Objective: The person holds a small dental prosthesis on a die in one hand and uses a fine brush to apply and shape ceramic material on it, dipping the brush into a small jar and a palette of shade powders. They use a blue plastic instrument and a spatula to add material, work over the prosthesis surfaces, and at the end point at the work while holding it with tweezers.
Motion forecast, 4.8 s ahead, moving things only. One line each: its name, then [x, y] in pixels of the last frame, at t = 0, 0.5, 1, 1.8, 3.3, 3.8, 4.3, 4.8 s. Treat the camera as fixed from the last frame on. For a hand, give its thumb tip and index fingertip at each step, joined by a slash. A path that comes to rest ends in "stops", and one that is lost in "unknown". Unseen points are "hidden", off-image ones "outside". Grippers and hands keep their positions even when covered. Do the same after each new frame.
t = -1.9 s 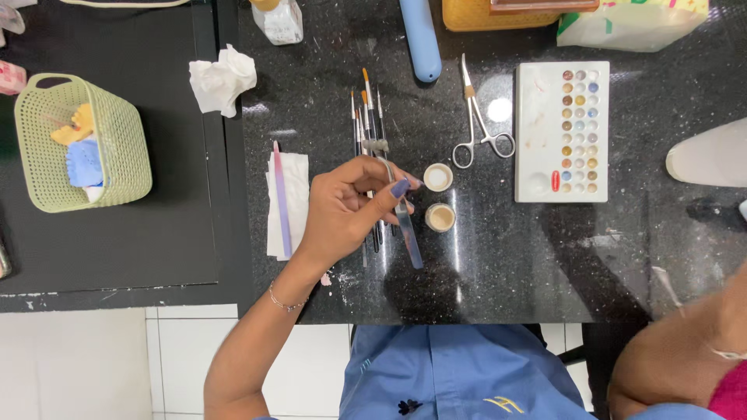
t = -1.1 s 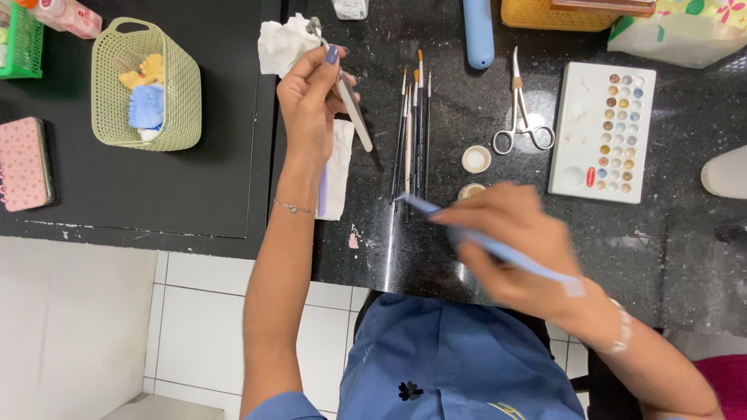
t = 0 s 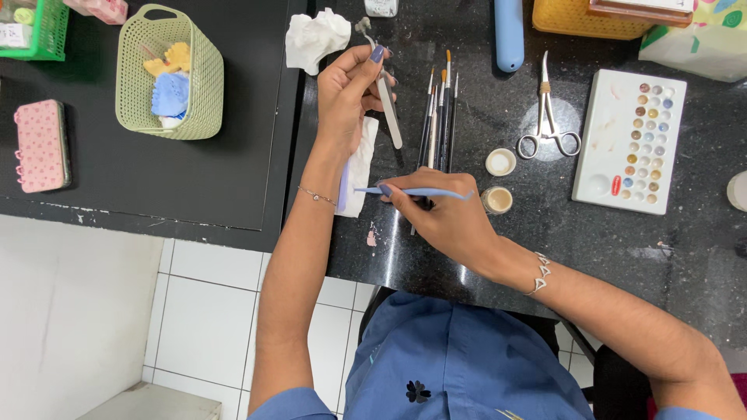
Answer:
metal tweezers: [385, 97] [387, 100] [389, 106] [447, 146] [450, 141] [446, 136] [443, 145] [452, 159]
small grey dental prosthesis: [363, 24] [366, 29] [368, 35] [437, 57] [454, 79] [445, 70] [449, 78] [460, 91]
blue plastic double-ended instrument: [414, 191] [406, 245] [412, 230] [669, 214] [521, 151] [528, 152] [529, 127] [526, 147]
small jar of beige ceramic paste: [497, 199] [497, 199] [497, 199] [497, 199] [477, 171] [482, 162] [487, 112] [492, 117]
left hand: [380, 48]/[393, 49] [385, 52]/[396, 52] [387, 56]/[398, 57] [451, 107]/[457, 98] [458, 112]/[461, 117] [453, 102]/[457, 107] [453, 111]/[449, 120] [463, 127]/[455, 138]
right hand: [388, 200]/[383, 189] [396, 245]/[377, 223] [392, 230]/[384, 214] [623, 191]/[636, 178] [482, 162]/[490, 120] [486, 155]/[497, 119] [491, 119]/[500, 90] [491, 134]/[504, 108]

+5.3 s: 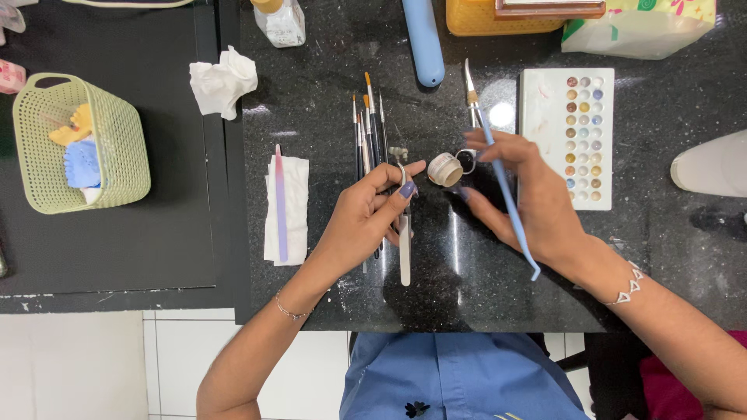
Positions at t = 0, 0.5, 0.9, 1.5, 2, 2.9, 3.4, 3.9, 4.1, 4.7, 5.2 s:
metal tweezers: [405, 228] [403, 237] [398, 243] [396, 232] [403, 227] [401, 222] [402, 221] [401, 225] [400, 225] [402, 229] [424, 339]
small grey dental prosthesis: [398, 153] [398, 162] [395, 168] [387, 152] [403, 153] [398, 148] [401, 147] [400, 151] [399, 150] [397, 155] [389, 258]
blue plastic double-ended instrument: [505, 190] [487, 223] [493, 237] [569, 275] [554, 241] [556, 220] [551, 218] [545, 224] [543, 223] [542, 224] [622, 306]
small jar of beige ceramic paste: [445, 170] [445, 186] stops
left hand: [406, 189]/[408, 195] [405, 200]/[407, 203] [399, 205]/[402, 208] [397, 194]/[396, 197] [408, 194]/[406, 197] [405, 189]/[405, 193] [406, 186]/[406, 192] [404, 191]/[404, 196] [405, 190]/[406, 194] [403, 193]/[403, 195] [411, 304]/[419, 291]
right hand: [468, 194]/[490, 156] [456, 218]/[468, 185] [466, 227]/[478, 199] [513, 234]/[502, 221] [499, 218]/[492, 209] [495, 217]/[492, 204] [490, 213]/[493, 199] [486, 217]/[487, 205] [488, 218]/[488, 204] [488, 221]/[488, 206] [566, 310]/[567, 302]

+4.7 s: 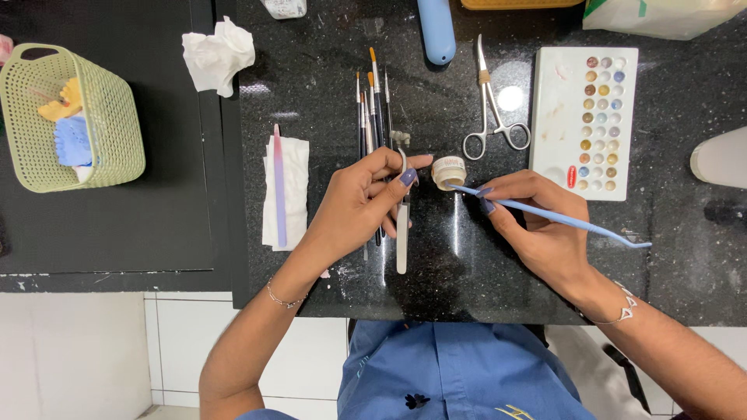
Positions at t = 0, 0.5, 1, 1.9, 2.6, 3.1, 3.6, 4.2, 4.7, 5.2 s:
metal tweezers: [403, 216] [422, 329] outside outside outside outside [341, 416] [312, 382] [300, 391] [307, 396]
small grey dental prosthesis: [400, 138] [388, 246] outside outside outside [434, 392] [336, 337] [313, 301] [295, 310] [298, 325]
blue plastic double-ended instrument: [549, 215] [624, 262] outside outside outside [658, 314] [433, 236] [418, 212] stops
fine black-handled brush: [389, 128] [389, 128] [389, 128] [389, 128] [389, 128] [389, 128] [389, 128] [389, 128] [362, 180] [501, 307]
left hand: [405, 178]/[405, 181] [409, 294]/[418, 280] outside outside outside outside [338, 367]/[365, 355] [308, 332]/[341, 325] [291, 348]/[329, 333] [292, 358]/[335, 351]
right hand: [492, 209]/[493, 194] [569, 304]/[570, 297] outside outside outside outside/[610, 406] [397, 332]/[387, 258] [366, 285]/[338, 260] [363, 249]/[363, 243] [409, 381]/[415, 410]

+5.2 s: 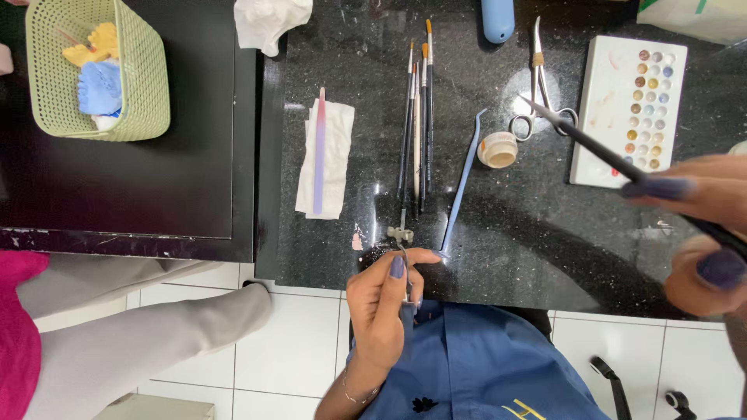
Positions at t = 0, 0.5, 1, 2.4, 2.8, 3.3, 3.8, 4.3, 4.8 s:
metal tweezers: [409, 301] [461, 281] [494, 269] [491, 293] [517, 318] [515, 272] [548, 294] [549, 302] [542, 307]
small grey dental prosthesis: [400, 234] [441, 234] [464, 221] [495, 260] [527, 300] [487, 220] [526, 247] [528, 255] [525, 259]
fine black-handled brush: [654, 184] [660, 250] [653, 245] [624, 230] [624, 228] [674, 321] [621, 356] [615, 359] [602, 359]
left hand: [398, 262]/[432, 264] [449, 254]/[459, 270] [487, 240]/[492, 260] [507, 289]/[504, 309] [523, 322]/[516, 343] [499, 243]/[514, 256] [541, 266]/[553, 283] [543, 274]/[555, 292] [534, 277]/[549, 289]
right hand: [583, 232]/[610, 241] [632, 234]/[654, 217] [622, 180]/[662, 180] [546, 145]/[551, 144] [551, 148]/[554, 149] [657, 255]/[651, 233] [620, 335]/[607, 304] [618, 344]/[609, 306] [611, 355]/[611, 304]

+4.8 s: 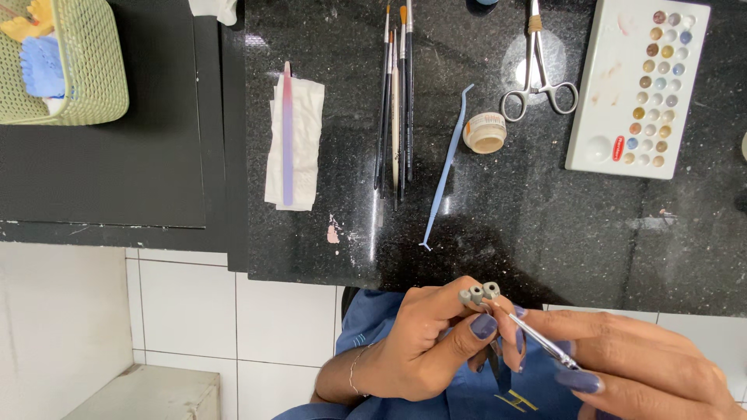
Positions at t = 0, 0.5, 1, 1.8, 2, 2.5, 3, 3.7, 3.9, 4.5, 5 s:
metal tweezers: [494, 352] [497, 357] [494, 352] [492, 343] [495, 339] [469, 280] [464, 246] [484, 274] [485, 284] [488, 290] [489, 296]
small grey dental prosthesis: [480, 293] [487, 301] [484, 297] [480, 285] [482, 281] [441, 217] [441, 187] [455, 211] [463, 226] [468, 234] [472, 240]
fine black-handled brush: [578, 369] [572, 373] [568, 370] [569, 365] [571, 364] [652, 261] [578, 210] [589, 309] [585, 314] [579, 319] [583, 324]
left hand: [486, 319]/[506, 328] [488, 327]/[508, 327] [488, 323]/[503, 325] [485, 310]/[503, 316] [486, 306]/[505, 312] [455, 245]/[479, 257] [451, 210]/[474, 225] [466, 236]/[491, 254] [475, 250]/[498, 269] [479, 256]/[500, 270] [481, 263]/[499, 273]
right hand: [572, 405]/[572, 357] [578, 380]/[545, 344] [571, 382]/[538, 338] [569, 373]/[540, 327] [575, 375]/[543, 328] [589, 234]/[600, 223] [522, 167]/[519, 150] [581, 316]/[596, 298] [578, 321]/[590, 304] [583, 333]/[592, 316] [580, 344]/[598, 329]

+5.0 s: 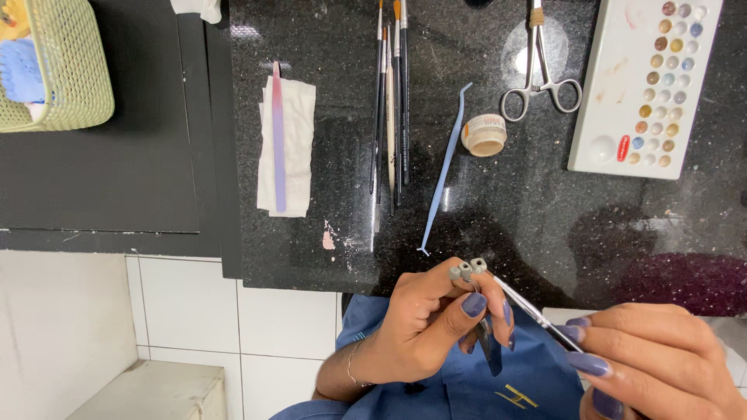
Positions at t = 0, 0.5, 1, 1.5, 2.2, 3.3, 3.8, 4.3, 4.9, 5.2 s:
metal tweezers: [486, 330] [486, 335] [484, 331] [486, 330] [481, 312] [474, 304] [481, 313] [479, 313] [482, 316] [485, 316]
small grey dental prosthesis: [468, 270] [471, 273] [463, 266] [465, 265] [449, 219] [448, 218] [466, 238] [465, 239] [465, 243] [468, 245]
fine black-handled brush: [584, 355] [579, 364] [576, 359] [582, 364] [640, 274] [618, 336] [600, 347] stops
left hand: [477, 296]/[496, 304] [479, 301]/[494, 312] [472, 295]/[495, 306] [473, 294]/[494, 306] [457, 256]/[481, 270] [454, 256]/[480, 274] [471, 277]/[494, 291] [471, 275]/[493, 293] [473, 279]/[497, 295] [474, 280]/[499, 299]
right hand: [579, 375]/[598, 362] [572, 381]/[590, 368] [572, 377]/[586, 360] [577, 378]/[592, 362] [600, 243]/[602, 237] [613, 327]/[633, 330] [605, 362]/[611, 353] [602, 370]/[604, 350] [606, 367]/[622, 356] [606, 363]/[619, 357]

